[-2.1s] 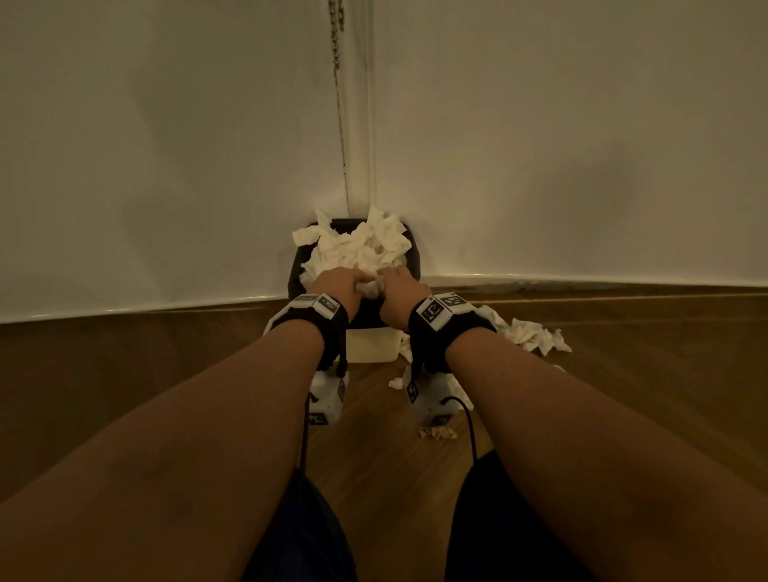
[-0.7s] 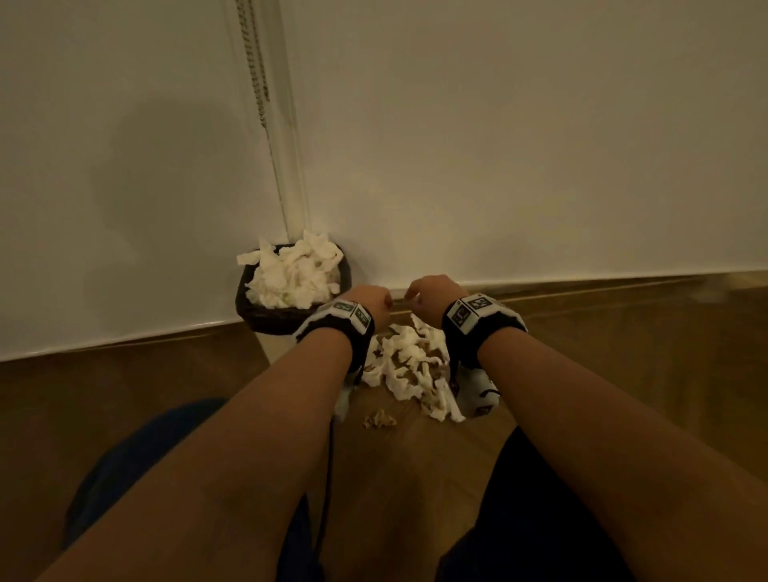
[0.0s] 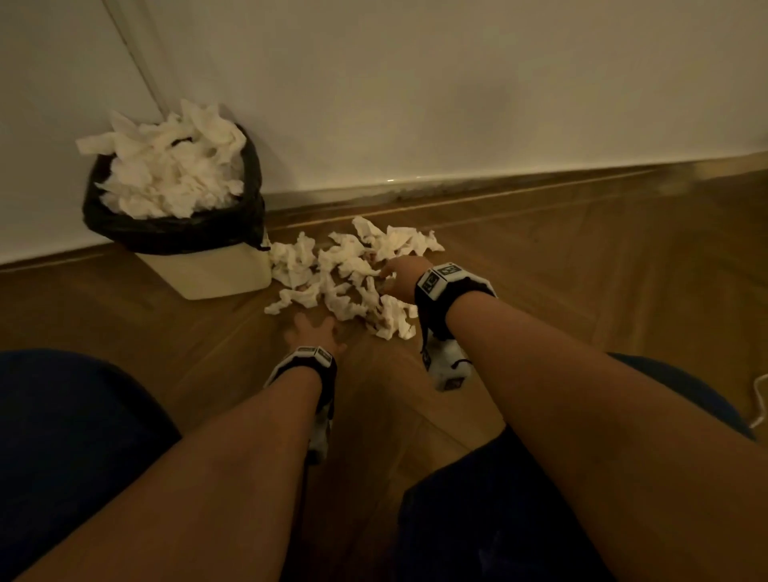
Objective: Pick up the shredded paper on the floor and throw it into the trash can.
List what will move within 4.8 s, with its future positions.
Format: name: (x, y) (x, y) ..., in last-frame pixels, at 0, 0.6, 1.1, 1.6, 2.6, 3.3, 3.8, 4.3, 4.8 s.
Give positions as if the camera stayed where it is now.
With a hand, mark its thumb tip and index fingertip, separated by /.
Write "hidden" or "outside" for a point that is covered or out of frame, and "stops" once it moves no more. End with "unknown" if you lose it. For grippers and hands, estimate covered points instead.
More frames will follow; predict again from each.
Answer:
striped brown paper wad: hidden hidden hidden (388, 322) hidden (263, 161) (268, 191) (203, 180) (205, 206)
left hand: (344, 344)/(332, 333) (322, 352)/(320, 363) (339, 348)/(339, 340) (328, 354)/(329, 342) (311, 286)/(308, 282) (112, 72)/(130, 50) (93, 135)/(65, 116) (142, 172)/(153, 170) (154, 200)/(158, 196)
right hand: (384, 285)/(383, 281) (384, 303)/(386, 297) (362, 314)/(401, 294) (386, 310)/(397, 306) (379, 237)/(392, 238) (243, 143)/(229, 144) (235, 166)/(230, 150) (170, 187)/(183, 162) (200, 192)/(203, 194)

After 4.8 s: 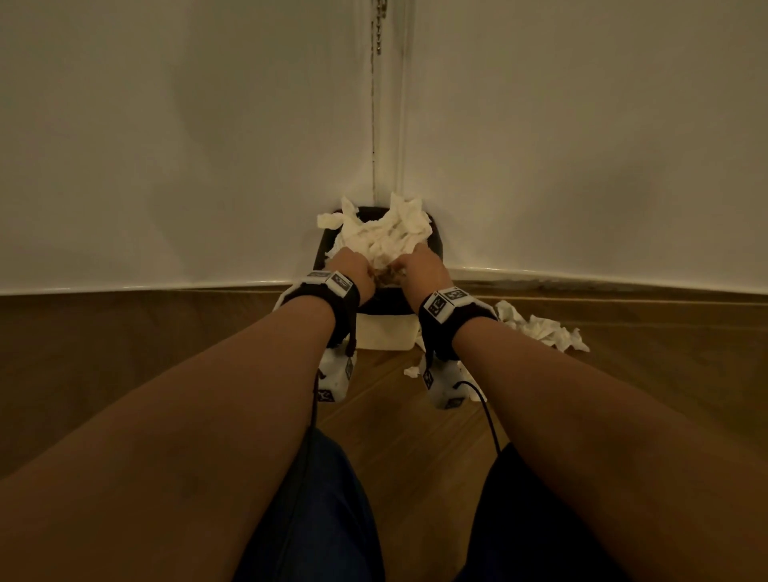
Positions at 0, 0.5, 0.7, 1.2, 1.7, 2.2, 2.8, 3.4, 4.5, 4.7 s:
striped brown paper wad: (386, 275) hidden hidden hidden hidden (407, 260) stops
twisted white paper strip: (412, 372) (412, 372) (412, 372) (412, 372) (412, 372) (419, 369) (428, 366) hidden (430, 413) (424, 417)
left hand: (366, 272)/(364, 266) (379, 277)/(372, 275) (389, 274)/(378, 276) (394, 267)/(385, 255) (465, 279)/(458, 258) (469, 363)/(467, 350) (460, 388)/(461, 366) (448, 385)/(440, 372) (438, 440)/(436, 402) (434, 432)/(425, 402)
right hand: (397, 269)/(395, 269) (378, 313)/(382, 282) (384, 309)/(385, 281) (420, 293)/(409, 276) (508, 296)/(500, 267) (522, 356)/(517, 337) (518, 376)/(511, 350) (505, 376)/(504, 366) (484, 386)/(483, 385) (489, 380)/(487, 389)

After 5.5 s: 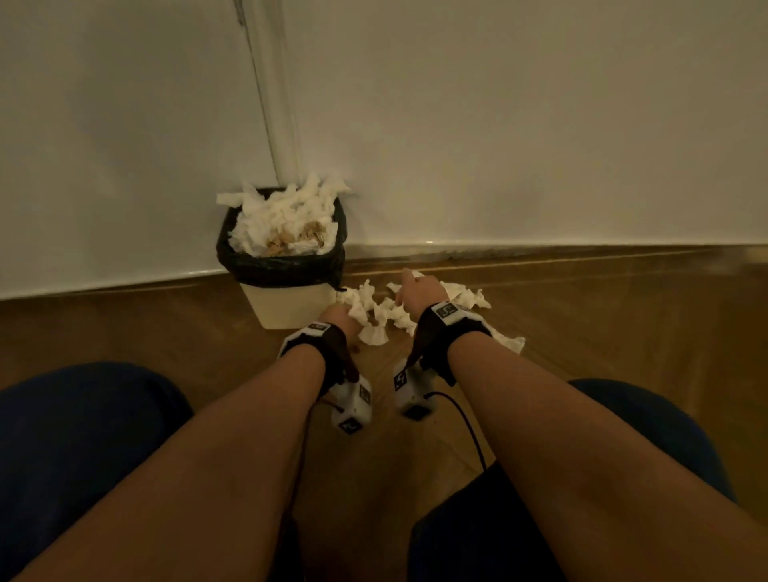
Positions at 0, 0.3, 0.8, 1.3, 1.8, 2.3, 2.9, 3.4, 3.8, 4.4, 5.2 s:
curled white paper piece: (414, 276) (381, 239) (304, 206) (293, 233) hidden hidden hidden hidden hidden hidden hidden
crumpled white paper clump: (358, 296) (358, 296) (358, 296) (358, 296) (358, 296) (358, 296) (358, 296) (358, 296) (359, 294) (360, 289) (352, 324)
left hand: (360, 329)/(354, 324) (328, 257)/(318, 241) (261, 166)/(252, 201) (277, 227)/(256, 215) (274, 248)/(266, 254) (281, 259)/(282, 252) (275, 258)/(267, 263) (285, 210)/(295, 206) (395, 261)/(405, 251) (364, 317)/(373, 284) (354, 333)/(350, 325)
right hand: (402, 275)/(396, 298) (368, 225)/(372, 225) (314, 209)/(299, 203) (311, 232)/(307, 228) (297, 239)/(304, 236) (287, 275)/(287, 270) (287, 269)/(283, 262) (342, 242)/(331, 231) (428, 269)/(419, 264) (400, 322)/(403, 294) (391, 323)/(397, 299)

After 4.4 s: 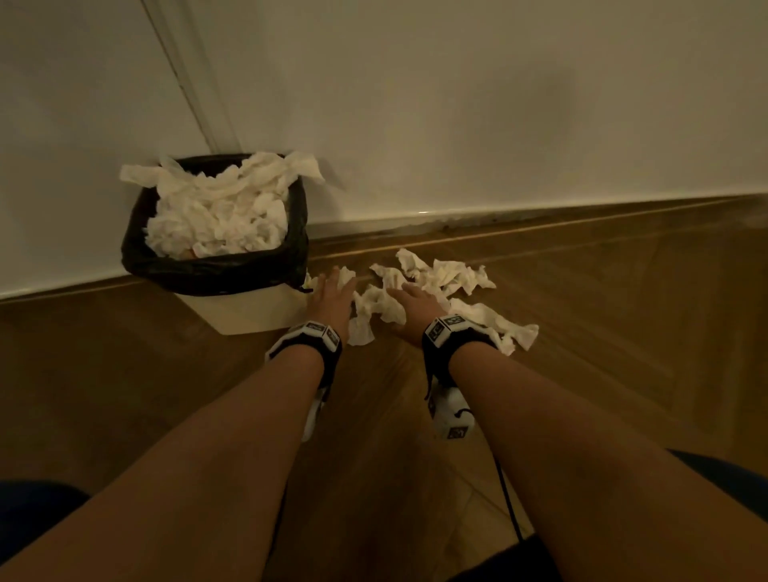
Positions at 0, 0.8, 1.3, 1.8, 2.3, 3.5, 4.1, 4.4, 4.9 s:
crumpled white paper clump: (336, 281) (330, 321) (335, 336) (330, 341) (328, 346) (350, 303) (190, 325) (118, 232) (114, 150)
wide white paper piece: (370, 312) (370, 312) (367, 327) (362, 321) (370, 320) (389, 245) (377, 94) (263, 150) (268, 166)
left hand: (342, 316)/(351, 273) (332, 334)/(329, 322) (321, 333)/(324, 329) (313, 336)/(320, 330) (314, 335)/(308, 313) (339, 284)/(351, 276) (284, 230)/(289, 264) (222, 110)/(242, 145) (131, 128)/(157, 125)
right hand: (385, 322)/(389, 285) (376, 322)/(381, 290) (373, 319)/(382, 288) (357, 353)/(352, 324) (381, 323)/(381, 327) (385, 247)/(378, 236) (430, 110)/(398, 18) (255, 87)/(173, 56) (234, 73)/(209, 124)

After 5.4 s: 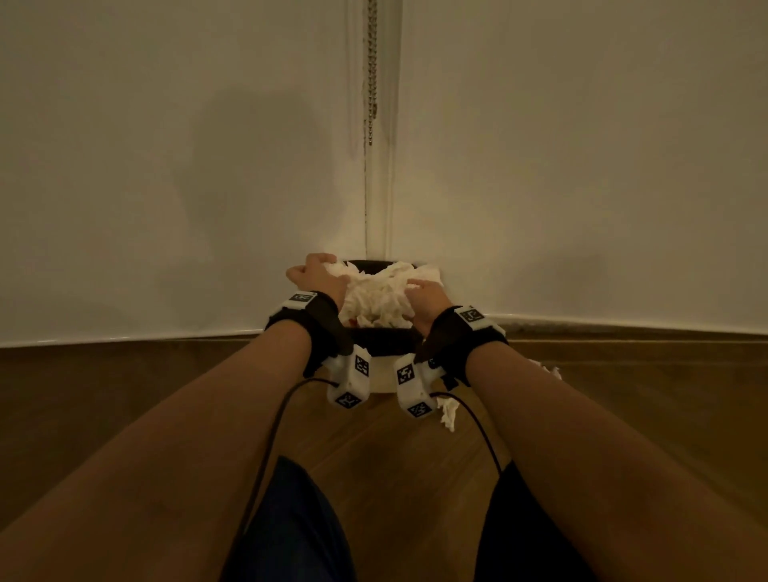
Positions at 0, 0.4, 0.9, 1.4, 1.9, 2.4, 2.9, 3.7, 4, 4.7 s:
wide white paper piece: (421, 278) (409, 278) (398, 268) hidden hidden hidden hidden hidden hidden hidden
white and brown paper scraps: (474, 367) (474, 367) (474, 367) (474, 367) (474, 367) (474, 367) (474, 367) (474, 367) (474, 367) (464, 383)
left hand: (346, 273)/(333, 259) (352, 289)/(328, 272) (346, 287)/(332, 271) (349, 301)/(349, 293) (356, 314)/(344, 295) (360, 316)/(358, 303) (389, 292)/(387, 276) (456, 404)/(455, 394) (458, 422)/(460, 395) (444, 412)/(440, 412)
right hand: (403, 293)/(401, 282) (402, 282)/(415, 274) (386, 284)/(395, 273) (358, 323)/(364, 283) (359, 317)/(364, 285) (364, 324)/(374, 303) (415, 305)/(406, 285) (484, 368)/(474, 347) (473, 384)/(464, 355) (469, 390)/(464, 385)

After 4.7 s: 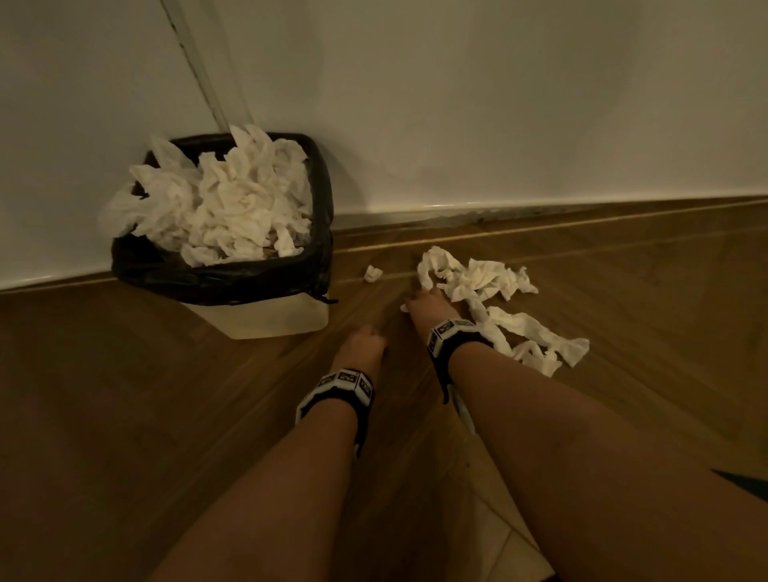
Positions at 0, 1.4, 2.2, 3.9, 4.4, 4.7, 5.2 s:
white and brown paper scraps: (408, 305) (311, 99) hidden hidden hidden hidden hidden
tiny white paper wad: (373, 274) hidden hidden hidden hidden hidden (410, 247)
left hand: (383, 346)/(380, 345) (203, 154)/(186, 147) (264, 200)/(272, 204) (393, 291)/(400, 268) unknown
right hand: (414, 311)/(410, 304) (306, 116)/(303, 101) (282, 181)/(289, 180) (452, 341)/(454, 279) unknown

